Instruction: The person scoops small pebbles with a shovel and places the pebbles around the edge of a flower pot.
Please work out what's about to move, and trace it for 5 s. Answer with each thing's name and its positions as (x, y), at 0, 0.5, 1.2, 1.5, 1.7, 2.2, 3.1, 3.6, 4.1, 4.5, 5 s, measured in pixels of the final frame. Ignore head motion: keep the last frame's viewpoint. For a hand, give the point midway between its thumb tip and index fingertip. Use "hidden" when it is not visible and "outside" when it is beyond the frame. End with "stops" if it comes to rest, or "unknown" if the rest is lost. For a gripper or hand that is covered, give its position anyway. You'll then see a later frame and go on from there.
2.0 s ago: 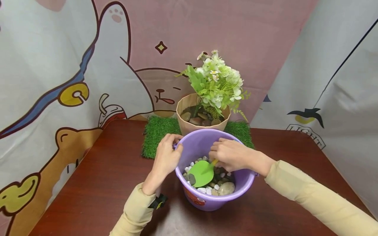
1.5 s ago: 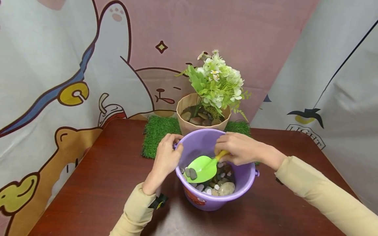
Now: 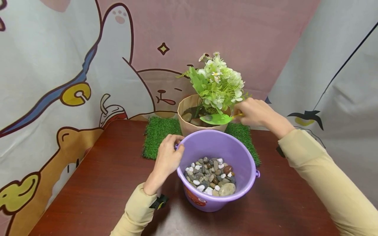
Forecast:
green toy shovel with yellow and blue handle: (222, 119) (222, 111) (221, 109) (227, 109) (232, 115) (234, 142) (213, 165) (211, 162) (202, 162) (203, 161) (206, 161)
right hand: (238, 120) (241, 110) (239, 107) (242, 114) (250, 120) (258, 146) (227, 157) (224, 153) (213, 159) (215, 155) (222, 156)

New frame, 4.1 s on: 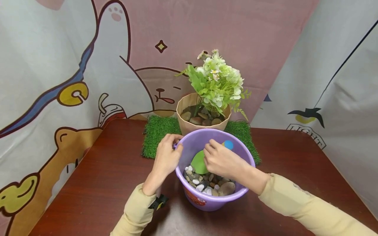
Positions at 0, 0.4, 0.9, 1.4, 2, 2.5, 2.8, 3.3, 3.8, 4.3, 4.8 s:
right hand: (212, 158) (215, 154) (222, 155) (221, 160) (219, 156) (219, 157) (221, 158) (216, 154) (219, 157) stops

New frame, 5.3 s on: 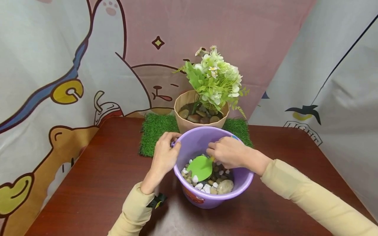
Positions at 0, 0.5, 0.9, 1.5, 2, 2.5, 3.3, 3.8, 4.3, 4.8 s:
green toy shovel with yellow and blue handle: (205, 166) (205, 169) (206, 168) (211, 161) (217, 147) (220, 127) (221, 113) (218, 108) (211, 107) (211, 105)
scoop of brown and white pebbles: hidden (192, 180) (192, 179) (194, 167) (199, 150) (202, 127) (203, 112) hidden hidden hidden
right hand: (218, 158) (218, 163) (219, 161) (227, 154) (235, 143) (239, 126) (235, 114) (235, 111) (230, 107) (229, 105)

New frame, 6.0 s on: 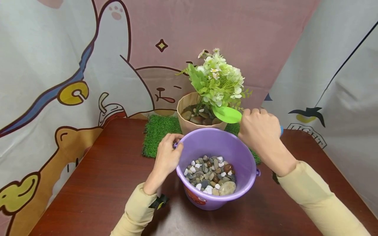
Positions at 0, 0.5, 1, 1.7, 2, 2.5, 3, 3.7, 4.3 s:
green toy shovel with yellow and blue handle: (232, 116) (223, 139) (219, 158) (217, 162) (219, 160) (216, 165) (206, 168) stops
right hand: (254, 124) (251, 141) (233, 145) (228, 150) (230, 147) (230, 151) (222, 157) (225, 163) (221, 160)

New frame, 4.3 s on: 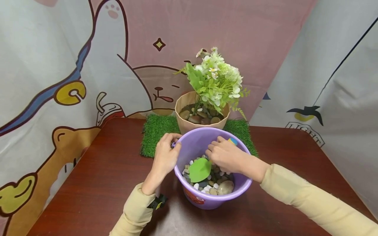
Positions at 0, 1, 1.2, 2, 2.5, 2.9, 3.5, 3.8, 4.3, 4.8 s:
green toy shovel with yellow and blue handle: (203, 168) (204, 167) (205, 167) (211, 159) (218, 137) (219, 120) (212, 113) (206, 110) (205, 109) (206, 112)
scoop of gray pebbles: hidden hidden (187, 173) (189, 165) (195, 137) (198, 117) (195, 110) (190, 106) hidden hidden
right hand: (220, 159) (219, 159) (219, 158) (227, 151) (236, 134) (236, 119) (230, 114) (222, 111) (220, 109) (224, 114)

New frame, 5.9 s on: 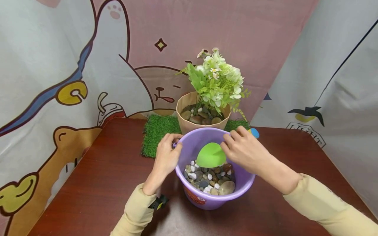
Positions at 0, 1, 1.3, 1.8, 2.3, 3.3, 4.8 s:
green toy shovel with yellow and blue handle: (216, 154) (206, 169) (206, 169) (206, 171) (208, 163) (221, 124) (227, 116)
scoop of white and beige pebbles: hidden (188, 177) (188, 177) (188, 178) (186, 171) (199, 122) hidden
right hand: (234, 144) (223, 162) (222, 164) (221, 165) (224, 157) (239, 123) (248, 114)

